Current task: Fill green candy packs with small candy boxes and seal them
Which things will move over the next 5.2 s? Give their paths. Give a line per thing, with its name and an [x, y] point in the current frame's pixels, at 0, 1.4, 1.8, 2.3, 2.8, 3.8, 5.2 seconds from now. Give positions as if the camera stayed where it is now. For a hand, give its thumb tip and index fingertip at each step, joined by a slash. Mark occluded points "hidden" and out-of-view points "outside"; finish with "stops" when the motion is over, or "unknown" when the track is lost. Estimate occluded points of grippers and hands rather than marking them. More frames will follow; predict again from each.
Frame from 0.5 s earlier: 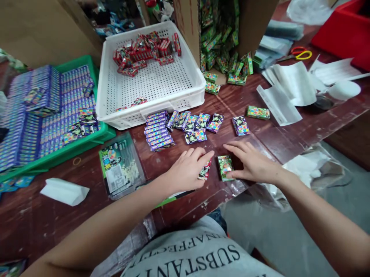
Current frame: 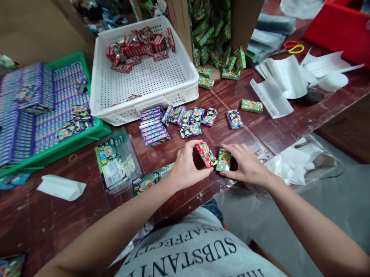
green candy pack: [151, 181] [151, 181] [165, 186] [166, 184] [166, 185] [121, 217] [129, 208]
small red candy boxes: [205, 154] [207, 166] [197, 176] hidden hidden hidden hidden
small green candy boxes: [224, 160] [220, 166] [210, 172] [195, 174] [190, 172] hidden hidden
left hand: [210, 168]/[202, 143] [207, 179]/[210, 154] [172, 200]/[173, 170] [177, 198]/[175, 169] [176, 198]/[172, 169] [110, 192]/[114, 189] [112, 187]/[113, 181]
right hand: [223, 172]/[221, 146] [215, 181]/[211, 148] [209, 187]/[195, 159] [201, 193]/[188, 159] [199, 184]/[185, 165] [135, 185]/[136, 177] [133, 181]/[129, 175]

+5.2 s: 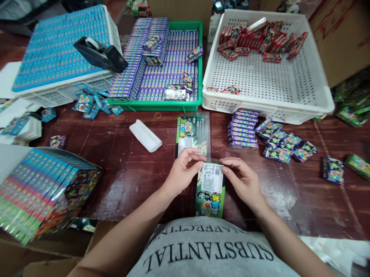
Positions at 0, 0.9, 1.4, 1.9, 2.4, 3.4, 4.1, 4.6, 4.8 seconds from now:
green candy pack: [210, 190] [212, 192] [204, 187] [204, 187] [204, 187] [204, 187] [210, 190] [209, 191] [205, 178]
white sticker sheet: [145, 135] [145, 135] [157, 133] [192, 138] [197, 148] [184, 128] [177, 125] stops
left hand: [204, 163]/[203, 157] [207, 169]/[207, 166] [145, 143]/[139, 134] [177, 128]/[175, 120] [186, 133]/[183, 132] [187, 136]/[182, 123] [211, 167]/[212, 163] [216, 175]/[214, 163] [204, 158]/[200, 147]
right hand: [226, 170]/[223, 162] [194, 150]/[192, 142] [164, 131]/[168, 132] [199, 132]/[202, 121] [206, 132]/[206, 136] [222, 138]/[221, 117] [216, 164]/[212, 136] [217, 171]/[220, 141] [250, 178]/[275, 153]

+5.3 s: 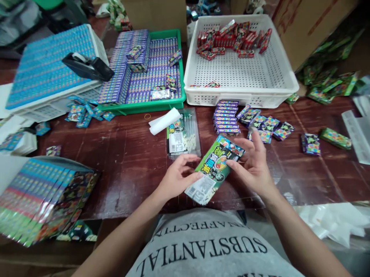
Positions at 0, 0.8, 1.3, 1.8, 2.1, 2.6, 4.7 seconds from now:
green candy pack: [214, 169] [200, 193] [199, 199] [202, 199] [202, 200] [167, 204] hidden
left hand: [202, 178]/[198, 160] [192, 165]/[189, 160] [192, 172]/[192, 171] [196, 182]/[195, 176] [197, 180]/[196, 175] [134, 222]/[170, 196] [73, 210]/[13, 210]
right hand: [231, 162]/[254, 131] [215, 174]/[226, 148] [206, 173]/[218, 143] [216, 177]/[213, 162] [202, 176]/[201, 166] [137, 191]/[130, 189] [167, 165]/[167, 143]

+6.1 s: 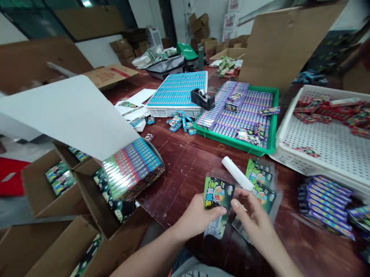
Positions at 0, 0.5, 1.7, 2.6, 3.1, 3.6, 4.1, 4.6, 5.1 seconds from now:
green candy pack: [217, 205] [217, 203] [223, 201] [223, 201] [234, 216] [296, 272] outside outside outside
small blue candy boxes: hidden hidden hidden [273, 238] outside outside outside outside hidden
small purple candy boxes: hidden hidden [246, 133] [297, 249] outside outside outside outside outside
left hand: [231, 211]/[230, 205] [216, 203]/[215, 198] unknown
right hand: [234, 203]/[233, 191] [223, 195]/[222, 194] [247, 137]/[243, 126] [293, 271]/[295, 224] outside/[331, 258] outside outside outside outside

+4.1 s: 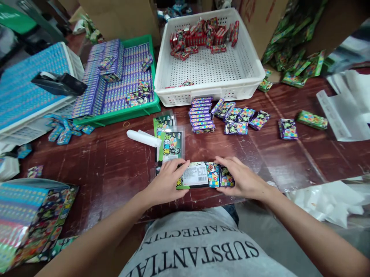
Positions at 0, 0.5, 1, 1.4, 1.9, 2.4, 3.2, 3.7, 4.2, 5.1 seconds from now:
green candy pack: [185, 175] [196, 171] [201, 169] [206, 168] [205, 165] [221, 145] [221, 145] [221, 145] [216, 165] [216, 164]
small purple candy boxes: [226, 176] [224, 173] [229, 174] [230, 165] [223, 168] hidden hidden hidden hidden hidden
small red candy boxes: hidden hidden hidden hidden hidden [183, 80] [242, 149] [242, 158] [234, 165] [233, 165]
small green candy boxes: hidden hidden hidden hidden hidden hidden [262, 151] [258, 159] [247, 164] [242, 164]
left hand: [185, 188]/[192, 163] [191, 186]/[199, 160] [193, 184]/[202, 160] [197, 187]/[206, 160] [199, 188]/[205, 159] [186, 80]/[185, 70] [244, 158]/[242, 143] [240, 168]/[248, 139] [210, 186]/[214, 158] [218, 182]/[221, 155]
right hand: [222, 188]/[216, 158] [229, 188]/[221, 160] [237, 191]/[224, 165] [236, 183]/[225, 157] [224, 182]/[223, 165] [288, 98]/[294, 81] [276, 150]/[257, 144] [246, 174]/[250, 139] [242, 178]/[231, 150] [246, 180]/[239, 145]

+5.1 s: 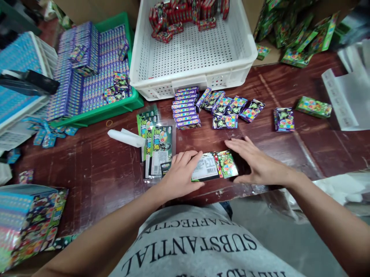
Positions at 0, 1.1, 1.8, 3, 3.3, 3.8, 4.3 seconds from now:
white sticker sheet: [127, 138] [127, 138] [127, 138] [125, 130] [131, 137] [138, 142] [144, 145]
green candy pack: [195, 168] [178, 184] [174, 179] [158, 182] stops
small green candy boxes: [228, 164] [187, 151] hidden hidden hidden hidden hidden
left hand: [203, 183]/[206, 154] [178, 172]/[174, 149] [168, 152]/[169, 142] [130, 161]/[128, 151] [76, 160]/[71, 118] [112, 135]/[115, 136] [110, 132]/[119, 137]
right hand: [232, 180]/[223, 143] [195, 160]/[192, 148] [191, 156]/[191, 147] [117, 134]/[124, 127] [112, 130]/[134, 136] [118, 135]/[124, 129] [122, 128]/[130, 131]

